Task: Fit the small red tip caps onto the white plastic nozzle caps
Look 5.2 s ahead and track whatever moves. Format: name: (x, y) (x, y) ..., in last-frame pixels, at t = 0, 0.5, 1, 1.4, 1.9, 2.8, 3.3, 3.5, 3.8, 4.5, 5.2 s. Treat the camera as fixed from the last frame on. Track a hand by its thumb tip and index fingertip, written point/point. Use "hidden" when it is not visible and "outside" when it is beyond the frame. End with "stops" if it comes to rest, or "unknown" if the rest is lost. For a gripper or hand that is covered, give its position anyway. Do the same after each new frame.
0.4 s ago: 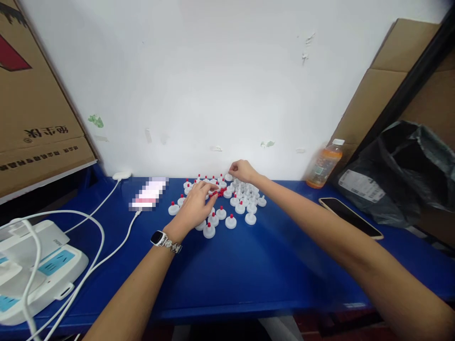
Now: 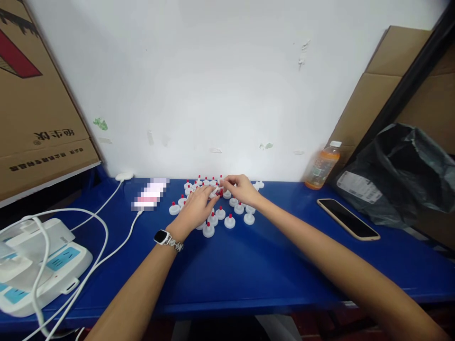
white plastic nozzle cap: (214, 193) (208, 193) (211, 193) (215, 193) (217, 187) (221, 183) (221, 187) (221, 187) hidden hidden hidden
white plastic nozzle cap: hidden hidden hidden hidden hidden hidden (231, 181) (223, 176) (211, 195) (210, 193) (218, 195)
small red tip cap: hidden hidden (220, 192) (220, 188) (220, 182) (220, 179) (221, 183) (221, 183) hidden hidden hidden
small red tip cap: hidden hidden hidden hidden hidden hidden hidden hidden hidden (220, 205) (221, 187)
left hand: (218, 195)/(218, 191) (214, 196)/(215, 190) (216, 196)/(216, 192) (221, 196)/(223, 191) (219, 192)/(218, 175) (219, 198)/(218, 195) (219, 198)/(218, 196) (217, 194)/(216, 182) (216, 196)/(216, 196) (214, 196)/(214, 192) (221, 200)/(221, 197)
right hand: (221, 183)/(220, 190) (225, 192)/(225, 194) (223, 190)/(225, 192) (220, 183)/(222, 188) (218, 184)/(216, 187) (222, 175)/(221, 176) (233, 177)/(231, 177) (227, 174)/(226, 175) (217, 189)/(216, 190) (221, 209)/(221, 210) (221, 186)/(222, 190)

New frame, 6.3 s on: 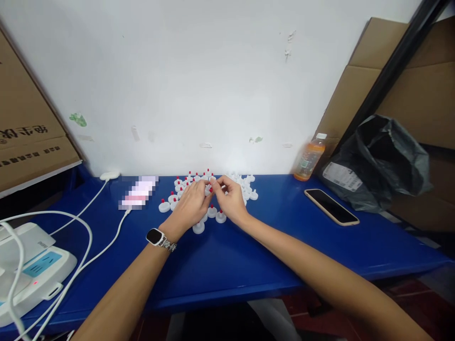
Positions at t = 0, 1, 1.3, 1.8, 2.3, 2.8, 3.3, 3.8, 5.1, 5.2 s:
white plastic nozzle cap: (208, 189) (216, 169) (212, 181) hidden hidden hidden hidden hidden hidden hidden
white plastic nozzle cap: hidden hidden hidden (221, 182) (204, 188) (204, 191) (202, 191) (208, 192) stops
small red tip cap: (212, 189) (216, 163) (212, 176) hidden hidden hidden hidden hidden hidden hidden
right hand: (212, 181)/(214, 191) (218, 163)/(219, 163) (215, 171)/(213, 172) (223, 179)/(220, 180) (214, 177)/(215, 182) (215, 188)/(215, 189) (210, 189)/(211, 190) (211, 183)/(213, 184) (213, 183)/(217, 186) (213, 183)/(218, 186)

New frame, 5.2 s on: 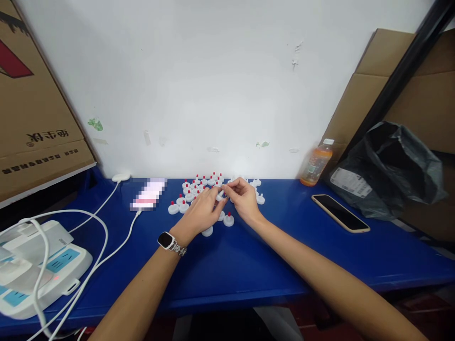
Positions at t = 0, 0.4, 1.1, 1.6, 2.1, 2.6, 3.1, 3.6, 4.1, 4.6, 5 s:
white plastic nozzle cap: (220, 196) (220, 196) (215, 194) (219, 196) (218, 195) (223, 193) (233, 175) (223, 185) (218, 187) hidden hidden
white plastic nozzle cap: hidden hidden hidden hidden hidden hidden hidden hidden (227, 177) (213, 194) (213, 195)
small red tip cap: hidden hidden hidden (231, 210) (220, 186) (224, 185) (234, 170) (221, 177) hidden hidden hidden
left hand: (225, 200)/(223, 197) (225, 199)/(224, 193) (220, 197)/(218, 191) (224, 200)/(222, 196) (223, 199)/(220, 196) (225, 197)/(224, 190) (220, 198)/(217, 184) (221, 199)/(219, 188) (218, 197)/(217, 187) (217, 198)/(217, 190) (217, 199)/(217, 191)
right hand: (223, 186)/(228, 189) (224, 186)/(225, 185) (230, 178)/(227, 185) (232, 209)/(234, 211) (218, 183)/(220, 187) (226, 184)/(224, 189) (234, 171)/(235, 170) (223, 178)/(222, 177) (231, 174)/(229, 176) (224, 198)/(225, 196) (226, 201)/(226, 202)

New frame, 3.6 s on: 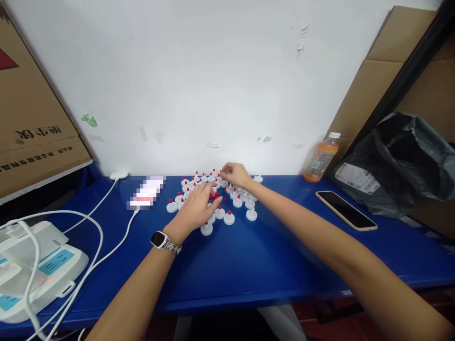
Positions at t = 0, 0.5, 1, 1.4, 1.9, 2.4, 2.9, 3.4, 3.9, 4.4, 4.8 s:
white plastic nozzle cap: hidden (228, 173) (213, 191) (213, 192) (216, 190) (219, 189) (222, 188) (226, 180) (227, 178) hidden hidden
white plastic nozzle cap: hidden hidden hidden hidden hidden hidden hidden hidden hidden (229, 184) (214, 189)
small red tip cap: hidden hidden hidden (225, 197) (225, 184) (222, 184) (226, 182) (231, 175) (227, 174) hidden hidden
left hand: (222, 197)/(219, 185) (219, 194)/(217, 184) (217, 195)/(217, 187) (217, 196)/(217, 187) (221, 196)/(221, 186) (224, 196)/(224, 185) (226, 195)/(226, 180) (224, 198)/(217, 174) (223, 196)/(222, 190) (218, 195)/(221, 187) (218, 194)/(216, 187)
right hand: (223, 174)/(223, 173) (232, 170)/(230, 172) (225, 195)/(226, 193) (226, 198)/(227, 199) (224, 184)/(227, 184) (222, 183)/(228, 184) (229, 178)/(232, 188) (233, 173)/(236, 173) (230, 174)/(228, 173) (230, 181)/(230, 182) (224, 185)/(223, 188)

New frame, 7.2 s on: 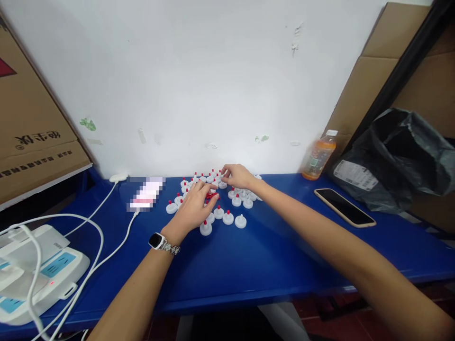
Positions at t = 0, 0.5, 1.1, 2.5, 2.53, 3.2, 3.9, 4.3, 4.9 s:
white plastic nozzle cap: hidden (238, 187) (219, 193) (219, 191) (219, 191) (224, 184) (225, 186) hidden hidden
white plastic nozzle cap: hidden hidden hidden hidden hidden hidden (235, 184) (226, 182) (209, 194)
left hand: (218, 195)/(219, 189) (221, 197)/(222, 195) (225, 198)/(224, 190) (225, 197)/(223, 187) (225, 196)/(223, 186) (218, 192)/(214, 176) (219, 194)/(221, 189) (221, 196)/(219, 184) (212, 197)/(211, 192)
right hand: (225, 178)/(222, 175) (236, 185)/(238, 184) (231, 180)/(231, 185) (223, 180)/(225, 187) (224, 179)/(225, 187) (227, 178)/(230, 177) (235, 183)/(235, 180) (230, 178)/(229, 179) (219, 198)/(220, 197)

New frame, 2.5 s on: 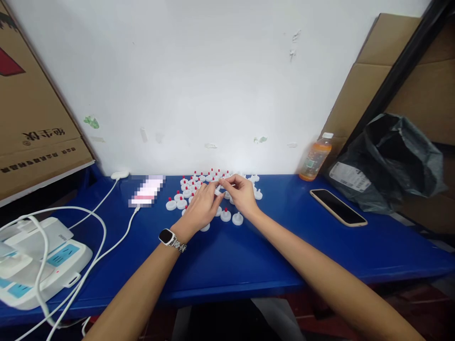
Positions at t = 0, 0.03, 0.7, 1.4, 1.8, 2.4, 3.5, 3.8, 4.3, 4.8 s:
white plastic nozzle cap: hidden hidden hidden (233, 183) (224, 181) (207, 191) (214, 190) (215, 185) (215, 183) (220, 188)
small red tip cap: hidden hidden hidden hidden hidden (215, 194) (220, 181) (218, 178) (218, 176) (221, 182)
left hand: (223, 194)/(222, 186) (223, 194)/(222, 184) (216, 190)/(213, 175) (217, 192)/(219, 187) (219, 193)/(218, 182) (211, 195)/(210, 190) (220, 195)/(222, 186) (220, 191)/(220, 178) (220, 190)/(218, 170) (213, 189)/(215, 185)
right hand: (221, 178)/(223, 185) (222, 178)/(224, 186) (226, 177)/(228, 176) (233, 182)/(233, 180) (228, 177)/(228, 178) (217, 196)/(218, 196) (219, 179)/(222, 182) (219, 175)/(222, 181) (219, 175)/(225, 182) (224, 184)/(224, 184)

